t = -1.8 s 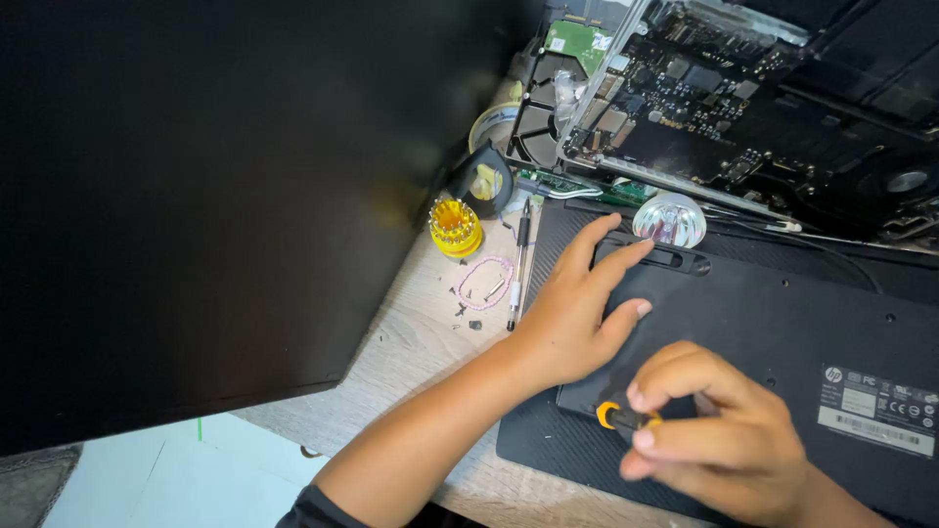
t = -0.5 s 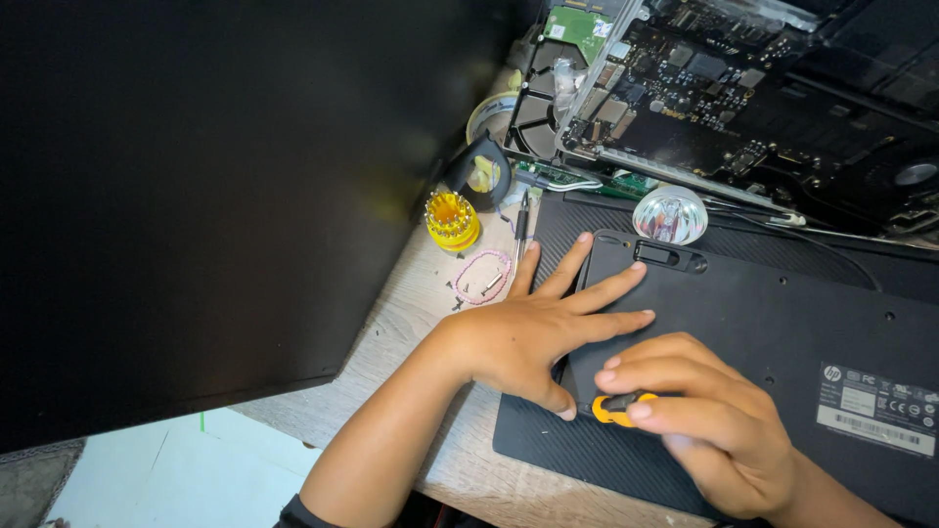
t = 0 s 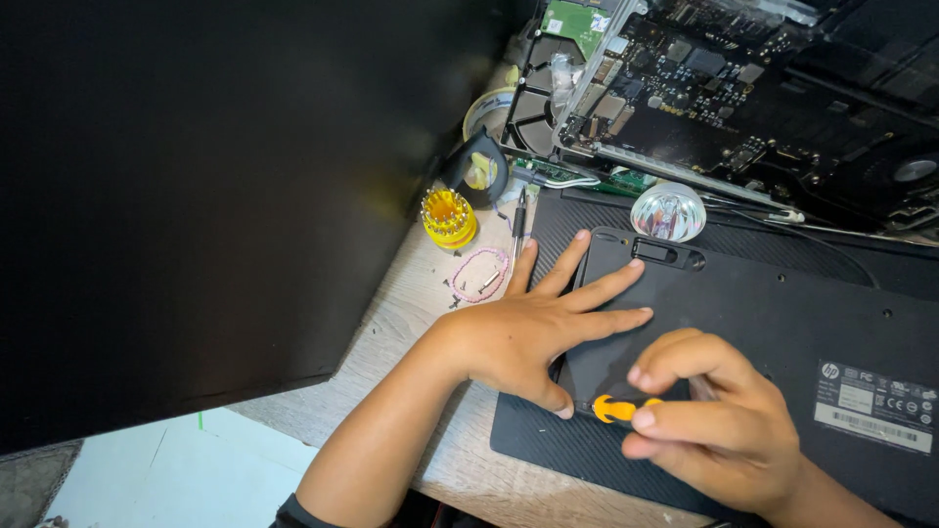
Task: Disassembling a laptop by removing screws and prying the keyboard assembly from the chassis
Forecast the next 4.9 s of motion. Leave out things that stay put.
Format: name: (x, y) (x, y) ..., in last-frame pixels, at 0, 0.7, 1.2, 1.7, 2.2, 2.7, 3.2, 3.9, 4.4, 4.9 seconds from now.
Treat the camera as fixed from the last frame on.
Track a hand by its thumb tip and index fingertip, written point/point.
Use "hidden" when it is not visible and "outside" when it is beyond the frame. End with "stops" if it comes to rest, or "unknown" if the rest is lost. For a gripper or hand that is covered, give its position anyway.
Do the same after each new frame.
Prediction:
left hand: (557, 416)/(646, 314) (557, 416)/(645, 298) (562, 412)/(644, 296) (563, 418)/(651, 285) stops
right hand: (631, 446)/(638, 425) (623, 442)/(640, 403) (619, 408)/(628, 371) (622, 459)/(645, 392) (672, 423)/(648, 407) (668, 448)/(647, 420) (643, 446)/(649, 430) (651, 477)/(655, 440) (660, 476)/(649, 445) (644, 444)/(650, 429)

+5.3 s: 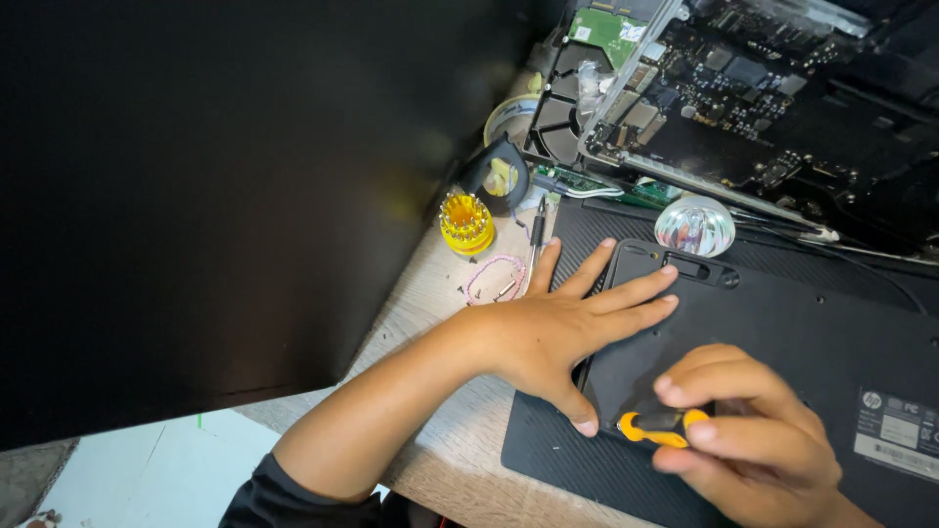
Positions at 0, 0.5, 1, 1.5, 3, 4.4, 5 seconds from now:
orange and black screwdriver: (651, 427) (648, 421) (653, 396) (659, 434) (663, 410) outside (847, 380)
right hand: (663, 451)/(698, 432) (714, 444)/(679, 418) (648, 418)/(684, 364) (719, 461)/(678, 418) (673, 421)/(670, 382) outside (907, 352)/(896, 321)

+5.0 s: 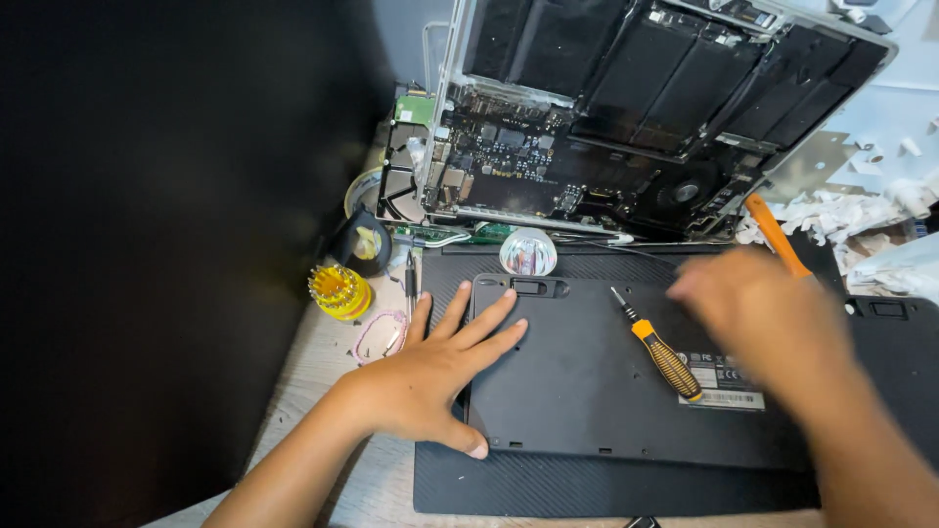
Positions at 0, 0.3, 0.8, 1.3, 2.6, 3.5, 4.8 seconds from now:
right hand: (694, 312)/(683, 290) (728, 250)/(722, 237) (759, 260)/(748, 245) (734, 254)/(728, 240) (635, 400)/(600, 381) (520, 432)/(525, 431) (516, 443)/(523, 449)

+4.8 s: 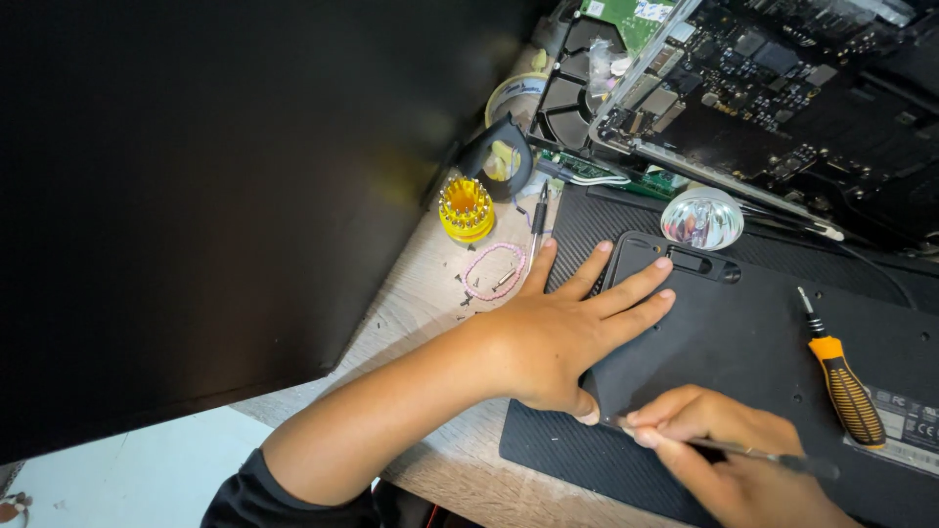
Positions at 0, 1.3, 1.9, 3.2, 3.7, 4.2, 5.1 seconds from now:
orange and black screwdriver: (841, 373) (841, 373) (839, 343) (674, 436) (649, 430) (669, 439) (682, 458)
double-ended metal pry tool: (719, 446) (693, 443) (716, 390) stops
left hand: (585, 418)/(670, 295) (589, 416)/(675, 292) (586, 416)/(667, 285) (588, 422)/(668, 286) (588, 421)/(669, 289) (636, 364)/(695, 322) (666, 500)/(681, 451)
right hand: (644, 437)/(651, 446) (699, 448)/(658, 413) (839, 367)/(845, 306) (683, 464)/(648, 411) (663, 450)/(679, 428) (705, 462)/(731, 446) (705, 524)/(715, 468)

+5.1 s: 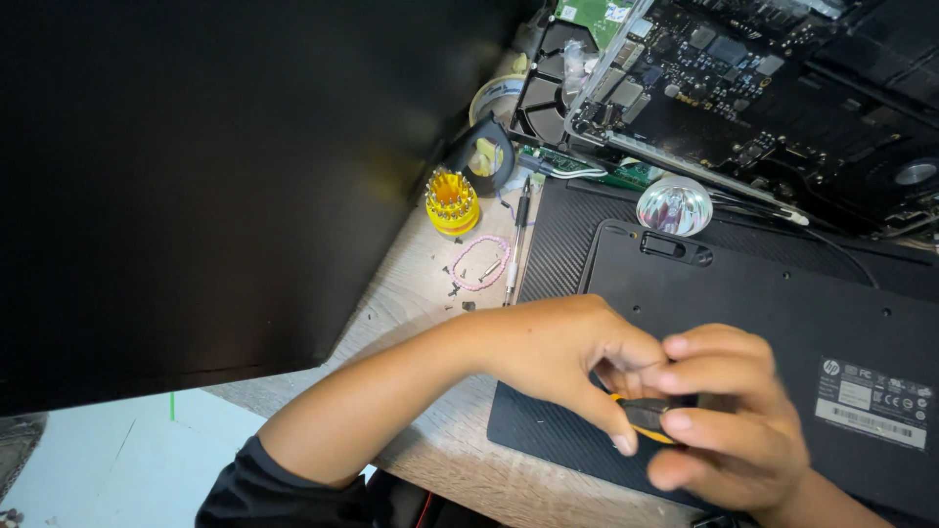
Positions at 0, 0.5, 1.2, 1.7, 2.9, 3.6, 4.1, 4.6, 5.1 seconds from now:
orange and black screwdriver: (643, 415) (648, 402) (657, 405) (670, 400) (625, 417) (646, 422) (649, 416) (657, 426) (656, 415)
left hand: (626, 451)/(642, 408) (636, 444)/(659, 396) (632, 412)/(673, 399) (640, 420)/(682, 391) (612, 449)/(625, 409) (612, 433)/(643, 420) (624, 432)/(598, 379) (625, 434)/(670, 410) (626, 435)/(666, 402)
right hand: (664, 475)/(672, 421) (674, 430)/(687, 402) (691, 465)/(693, 409) (691, 453)/(705, 404) (629, 459)/(637, 420) (676, 469)/(656, 459) (686, 456)/(672, 426) (685, 492)/(675, 449) (667, 458)/(674, 440)

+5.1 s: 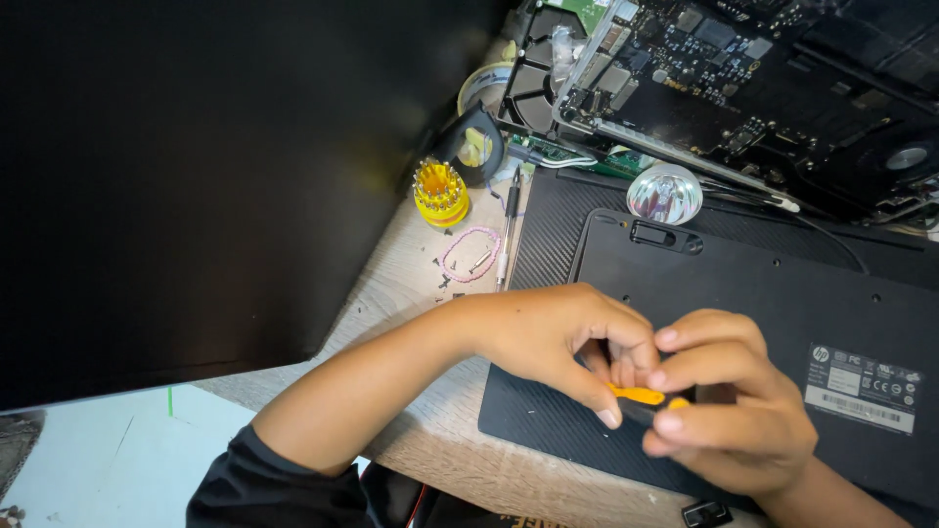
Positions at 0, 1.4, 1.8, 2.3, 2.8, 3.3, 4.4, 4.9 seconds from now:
orange and black screwdriver: (641, 400) (630, 393) (609, 393) (655, 344) (729, 278) (657, 396) (591, 383) (595, 377)
left hand: (613, 421)/(652, 388) (556, 372)/(570, 347) (551, 368)/(543, 350) (552, 341)/(559, 340) (553, 371)/(535, 330) stops
right hand: (652, 443)/(660, 424) (635, 409)/(665, 400) (604, 411)/(623, 404) (633, 374)/(711, 330) (716, 290)/(774, 204) (649, 415)/(697, 370) (611, 403)/(608, 378) (651, 391)/(620, 376)

